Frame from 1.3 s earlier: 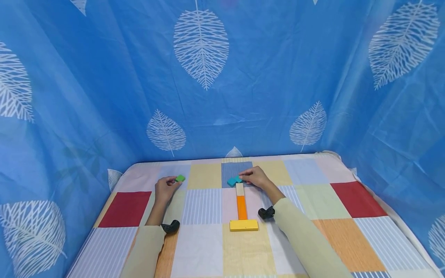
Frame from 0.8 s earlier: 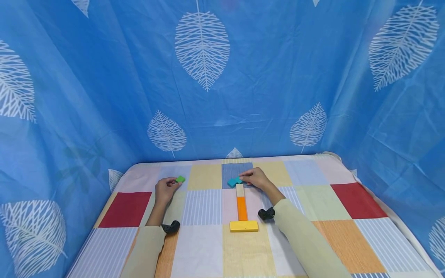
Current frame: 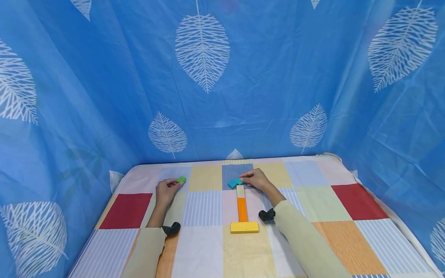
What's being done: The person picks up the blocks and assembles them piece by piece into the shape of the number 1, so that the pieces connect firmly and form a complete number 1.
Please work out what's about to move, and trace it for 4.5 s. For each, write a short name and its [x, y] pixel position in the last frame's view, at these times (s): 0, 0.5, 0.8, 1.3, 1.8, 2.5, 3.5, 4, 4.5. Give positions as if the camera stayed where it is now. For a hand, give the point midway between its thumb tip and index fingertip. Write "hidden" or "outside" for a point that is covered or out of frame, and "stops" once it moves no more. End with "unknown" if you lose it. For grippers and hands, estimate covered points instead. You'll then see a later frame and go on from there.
small green block: [181, 180] [182, 179] [184, 178] [189, 177] [196, 176] [205, 178] [215, 185] [218, 187] [225, 188]
left hand: [180, 182] [181, 181] [182, 180] [188, 178] [195, 178] [205, 180] [215, 187] [219, 190] [225, 190]

